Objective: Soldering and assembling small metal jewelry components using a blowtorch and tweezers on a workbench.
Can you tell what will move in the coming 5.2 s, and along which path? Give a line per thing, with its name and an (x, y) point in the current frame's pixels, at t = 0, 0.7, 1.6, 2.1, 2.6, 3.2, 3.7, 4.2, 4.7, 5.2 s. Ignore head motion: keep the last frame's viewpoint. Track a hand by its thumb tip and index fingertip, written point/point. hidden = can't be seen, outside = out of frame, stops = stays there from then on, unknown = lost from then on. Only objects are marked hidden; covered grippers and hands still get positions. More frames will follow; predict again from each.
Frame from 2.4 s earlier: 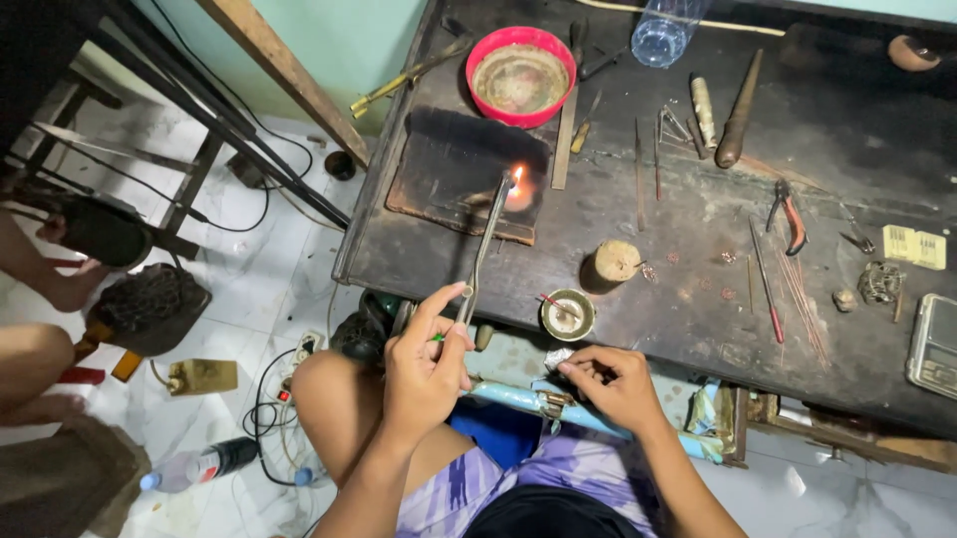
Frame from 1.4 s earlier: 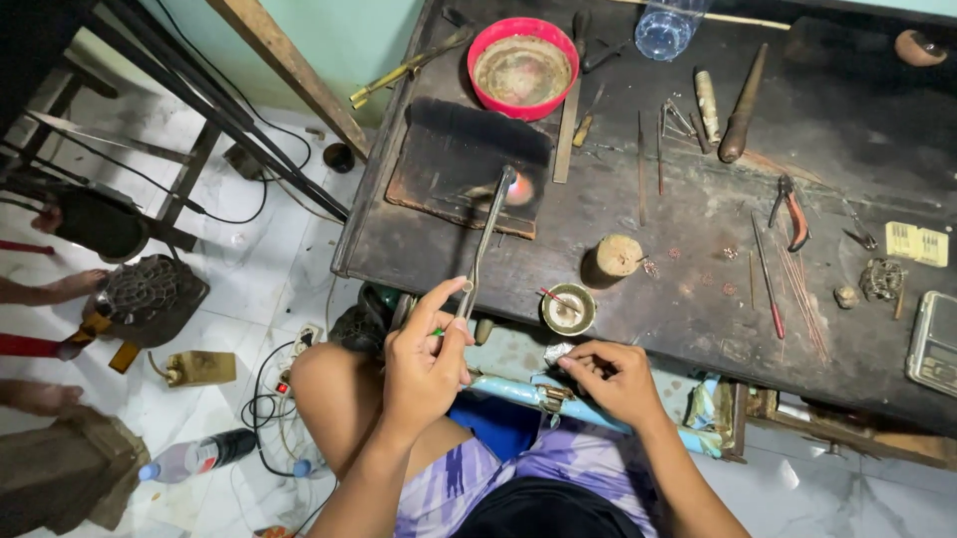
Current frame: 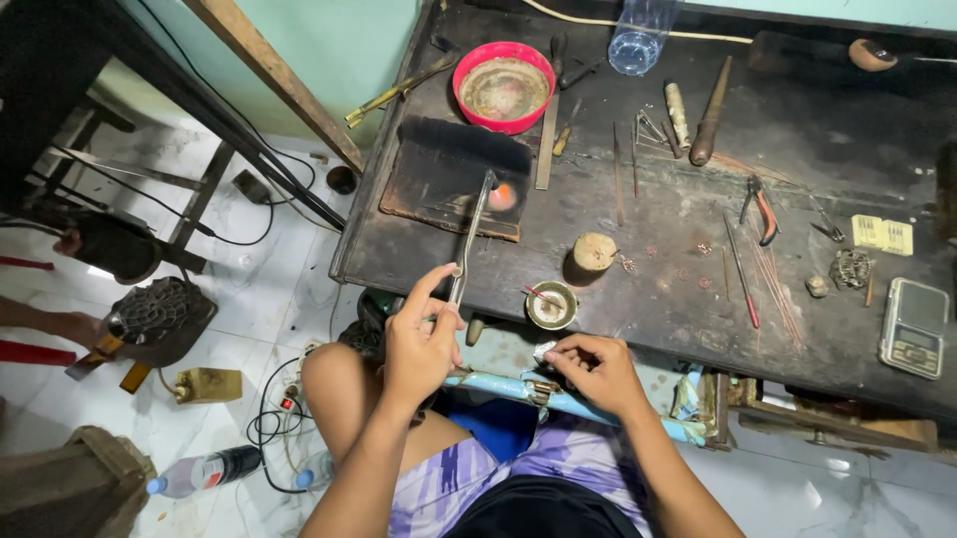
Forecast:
steel blowtorch: (468, 244) (437, 237) (338, 162) hidden hidden hidden hidden hidden hidden hidden
light blue workbench drawer: (549, 375) (549, 375) (546, 367) (543, 366) (541, 371) (543, 407) stops
left hand: (447, 309)/(457, 273) (415, 304)/(419, 265) (333, 177)/(332, 166) (354, 199)/(355, 188) (256, 295)/(250, 288) (441, 349)/(443, 340) (448, 344)/(441, 331) (428, 343)/(422, 321) (446, 344)/(439, 340) (535, 455)/(540, 440)
right hand: (550, 355)/(552, 352) (545, 372)/(550, 360) (524, 406)/(530, 373) (523, 402)/(530, 376) (525, 406)/(546, 387) (512, 493)/(532, 468) (530, 474)/(538, 446) (584, 409)/(582, 396) (608, 405)/(605, 395) (587, 468)/(580, 445)

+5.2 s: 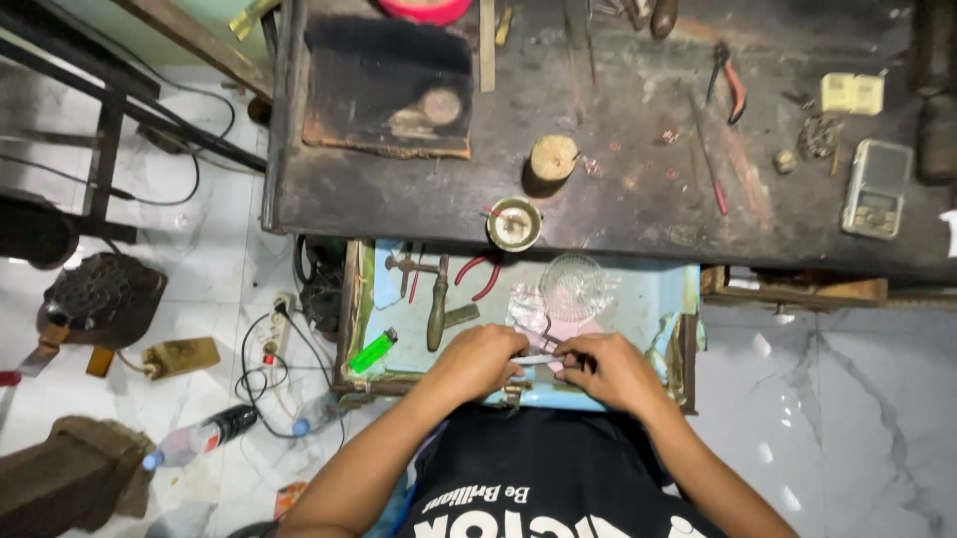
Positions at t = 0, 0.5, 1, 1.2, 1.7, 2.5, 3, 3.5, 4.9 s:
steel tweezers: (535, 359) (522, 332) (339, 108) (339, 128) (387, 139) (402, 105) (403, 102) (470, 143) (533, 216)
tiny metal jewelry piece: (441, 105) (441, 105) (441, 105) (441, 105) (441, 105) (441, 105) (437, 105) (498, 127) (561, 220)
left hand: (517, 372)/(520, 357) (506, 345)/(509, 351) (362, 114)/(363, 103) (355, 132)/(354, 117) (397, 147)/(400, 131) (408, 113)/(406, 109) (408, 108)/(407, 108) (478, 149)/(482, 140) (529, 225)/(528, 223)
right hand: (568, 375)/(559, 355) (561, 341)/(561, 334) (554, 272)/(560, 279) (575, 251)/(579, 263) (585, 232)/(589, 245) (583, 232)/(584, 242) (583, 232)/(586, 241) (583, 234)/(586, 242) (678, 204)/(657, 213)

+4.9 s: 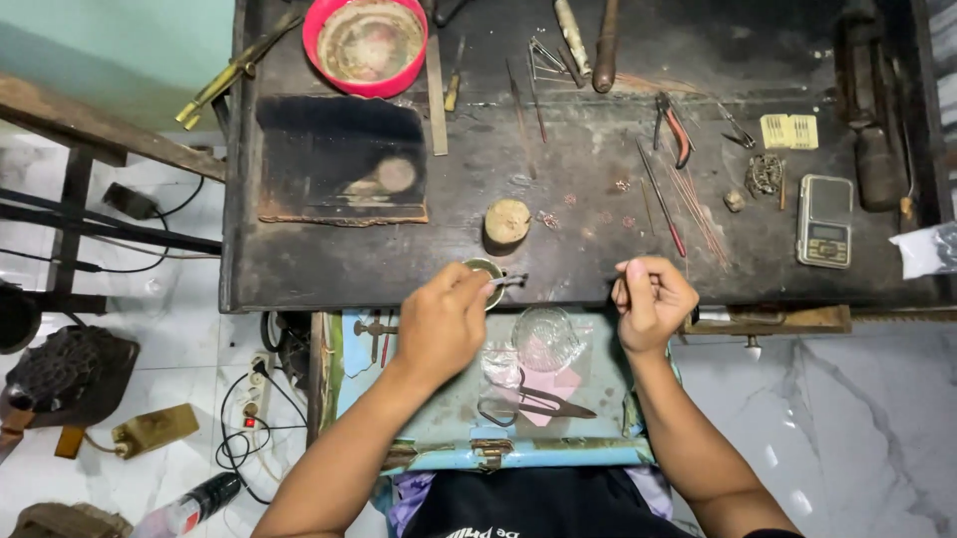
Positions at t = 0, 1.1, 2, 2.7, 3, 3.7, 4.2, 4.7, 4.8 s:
steel tweezers: (493, 282) (490, 262) (377, 247) (496, 296) (507, 288) (505, 286) (507, 284) (490, 286) (487, 286)
small round metal flux cup: (483, 282) (479, 287) (391, 264) stops
red-handled needle file: (661, 200) (661, 200) (661, 200) (661, 197) (666, 195) (638, 255) (634, 262) (623, 273) (628, 272)
left hand: (491, 290)/(491, 286) (499, 280)/(480, 261) (403, 290)/(375, 246) (502, 298)/(500, 293) (506, 296)/(509, 293) (504, 293)/(507, 288) (505, 293)/(509, 288) (489, 296)/(488, 291) (485, 296)/(486, 285)
right hand: (635, 257)/(617, 266) (622, 258)/(608, 265) (613, 258)/(604, 263) (673, 231)/(680, 218) (685, 229)/(691, 217) (657, 295)/(650, 283) (651, 295)/(655, 283) (650, 270)/(652, 267) (658, 255)/(652, 256)

